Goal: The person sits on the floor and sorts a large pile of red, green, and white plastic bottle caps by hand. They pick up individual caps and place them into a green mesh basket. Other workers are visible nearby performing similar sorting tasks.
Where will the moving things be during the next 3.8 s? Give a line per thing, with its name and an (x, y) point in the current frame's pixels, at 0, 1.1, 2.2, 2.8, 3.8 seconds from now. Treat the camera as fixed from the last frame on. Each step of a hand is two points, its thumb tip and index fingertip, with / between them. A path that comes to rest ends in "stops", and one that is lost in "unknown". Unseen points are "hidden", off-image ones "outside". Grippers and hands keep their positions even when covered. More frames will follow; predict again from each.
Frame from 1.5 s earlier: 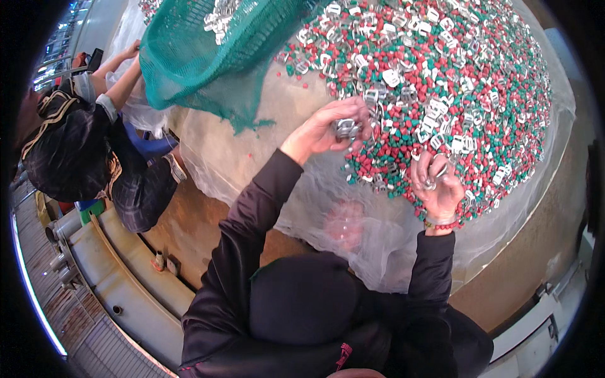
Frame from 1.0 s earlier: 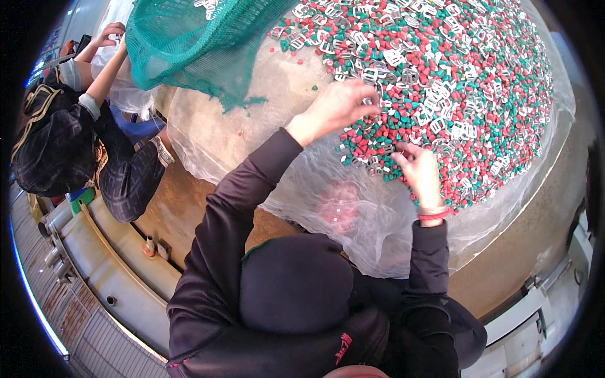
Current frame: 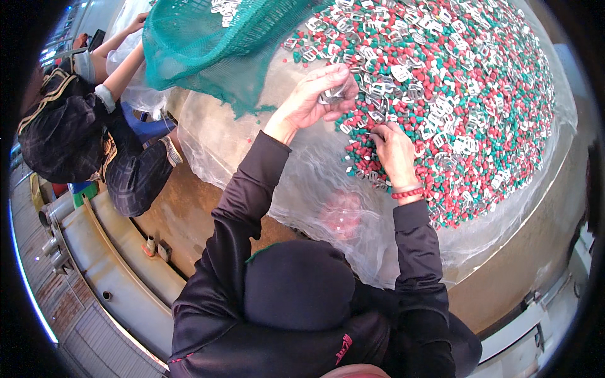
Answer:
bunch of silver metal buckles: (334, 94) (329, 98) (377, 127) (372, 124) hidden
bunch of silver metal buckles: hidden (389, 132) (398, 142) (429, 150) hidden
left hand: (341, 70)/(347, 85) (328, 78)/(346, 86) (386, 134)/(388, 126) (364, 93)/(389, 105) (371, 90)/(389, 56)
right hand: (374, 136)/(376, 132) (401, 132)/(400, 129) (403, 135)/(397, 125) (438, 137)/(432, 134) (386, 120)/(403, 83)

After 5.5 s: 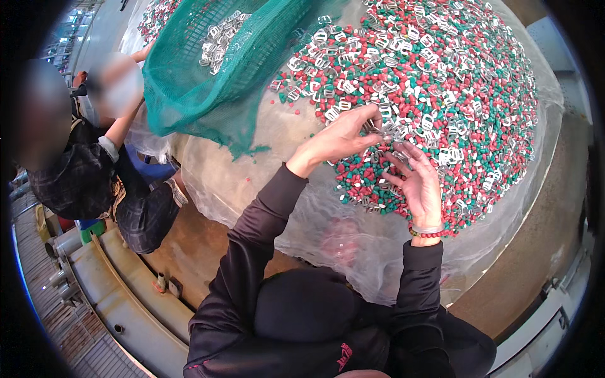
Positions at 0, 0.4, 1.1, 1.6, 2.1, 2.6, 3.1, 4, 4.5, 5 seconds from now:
bunch of silver metal buckles: (374, 129) (372, 132) (369, 139) (363, 149) (388, 151) (379, 142) (371, 135) (383, 159) (320, 137) (346, 145)
left hand: (380, 140)/(372, 131) (380, 146)/(384, 131) (385, 145)/(385, 140) (358, 111)/(377, 134) (383, 150)/(392, 139) (362, 132)/(357, 134) (384, 142)/(384, 131) (378, 160)/(387, 151) (326, 118)/(324, 129) (363, 152)/(354, 150)
right hand: (415, 156)/(405, 143) (391, 153)/(386, 143) (410, 154)/(405, 147) (402, 166)/(397, 155) (401, 160)/(395, 149) (423, 164)/(419, 160) (391, 147)/(385, 143) (395, 162)/(391, 159) (415, 162)/(416, 169) (386, 154)/(390, 154)

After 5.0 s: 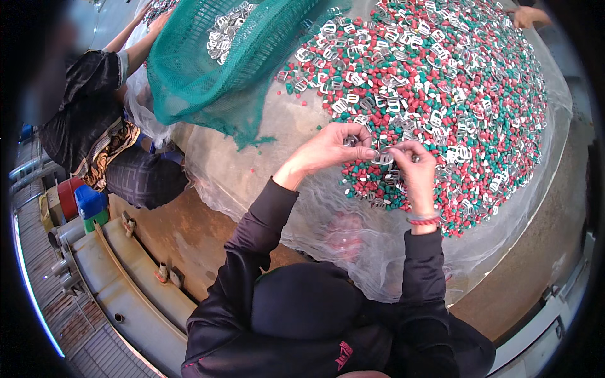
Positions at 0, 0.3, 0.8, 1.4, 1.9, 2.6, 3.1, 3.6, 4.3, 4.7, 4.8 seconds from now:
bunch of silver metal buckles: (353, 142) (366, 146) hidden hidden (372, 151) (368, 160) hidden hidden hidden hidden hidden
bunch of silver metal buckles: hidden hidden hidden hidden hidden hidden hidden (363, 125) (356, 134) (345, 133) (365, 135)
left hand: (370, 150)/(361, 147) (387, 154)/(381, 154) (380, 157)/(386, 136) (382, 163)/(382, 154) (381, 153)/(383, 142) (357, 120)/(379, 130) (287, 72)/(276, 60) (370, 132)/(373, 116) (361, 138)/(354, 129) (359, 120)/(368, 117) (381, 147)/(386, 129)
right hand: (393, 152)/(397, 152) (408, 154)/(396, 151) (399, 156)/(397, 147) (407, 148)/(396, 152) (392, 161)/(390, 151) (375, 168)/(377, 148) (413, 156)/(424, 123) (399, 158)/(401, 145) (403, 145)/(414, 129) (407, 149)/(406, 147) (407, 151)/(405, 145)

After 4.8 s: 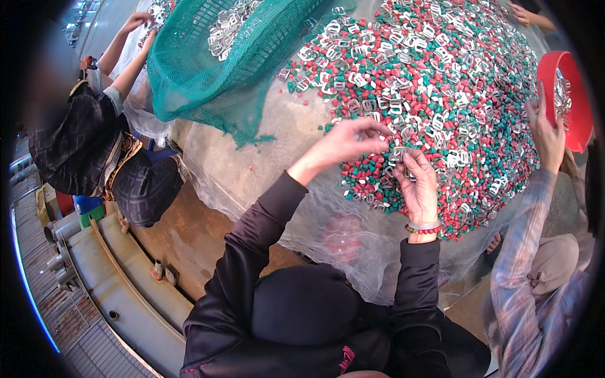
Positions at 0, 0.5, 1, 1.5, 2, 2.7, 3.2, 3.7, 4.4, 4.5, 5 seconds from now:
bunch of silver metal buckles: (367, 136) (381, 143) (373, 144) (375, 157) (368, 139) (358, 115) (368, 133) (339, 132) (340, 131) (350, 127) (343, 148)
left hand: (382, 149)/(388, 131) (383, 148)/(381, 142) (380, 158)/(380, 139) (370, 160)/(371, 153) (369, 133)/(367, 128) (370, 116)/(363, 121) (382, 139)/(380, 129) (350, 137)/(350, 136) (351, 122)/(358, 117) (358, 132)/(360, 122) (343, 127)/(351, 138)
right hand: (409, 154)/(406, 148) (392, 158)/(396, 158) (396, 163)/(401, 164) (394, 165)/(399, 166) (432, 170)/(432, 174) (416, 164)/(416, 155) (385, 152)/(377, 148) (434, 169)/(420, 171) (408, 146)/(409, 149) (429, 153)/(420, 165) (390, 175)/(396, 163)

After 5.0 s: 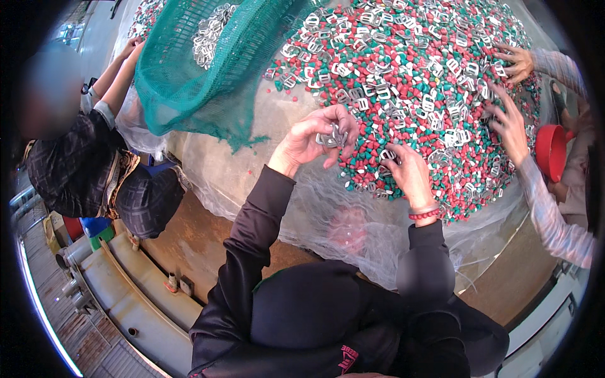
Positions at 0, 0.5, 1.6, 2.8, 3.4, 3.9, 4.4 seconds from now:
bunch of silver metal buckles: (332, 138) hidden hidden (173, 31) (221, 30) hidden hidden
left hand: (330, 117)/(339, 127) (354, 146)/(363, 136) (369, 124)/(354, 123) (145, 35)/(160, 18) (218, 22)/(224, 18) (209, 14)/(212, 17) (392, 83)/(394, 69)
right hand: (388, 160)/(392, 148) (413, 170)/(412, 165) (425, 141)/(414, 152) (439, 126)/(431, 111) (444, 148)/(438, 134) (443, 142)/(435, 135) (412, 89)/(403, 73)

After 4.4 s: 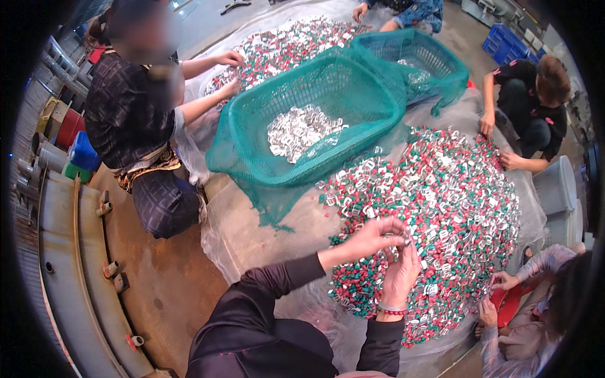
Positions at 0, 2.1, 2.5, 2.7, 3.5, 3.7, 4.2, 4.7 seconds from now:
silver metal buckle: hidden hidden hidden hidden (330, 262) (359, 262) (370, 268) hidden
silver metal buckle: hidden hidden hidden hidden (340, 261) (371, 271) (375, 273) hidden
left hand: (401, 238)/(406, 229) (392, 297)/(389, 291) (381, 249)/(391, 246) (394, 263)/(398, 257) (331, 263)/(333, 263) (358, 264)/(361, 260) (366, 276)/(377, 262) (365, 275)/(369, 267)
right hand: (410, 245)/(409, 232) (397, 296)/(399, 289) (406, 291)/(405, 285) (413, 292)/(417, 286) (348, 261)/(345, 260) (373, 271)/(370, 263) (375, 273)/(375, 272) (377, 275)/(377, 274)

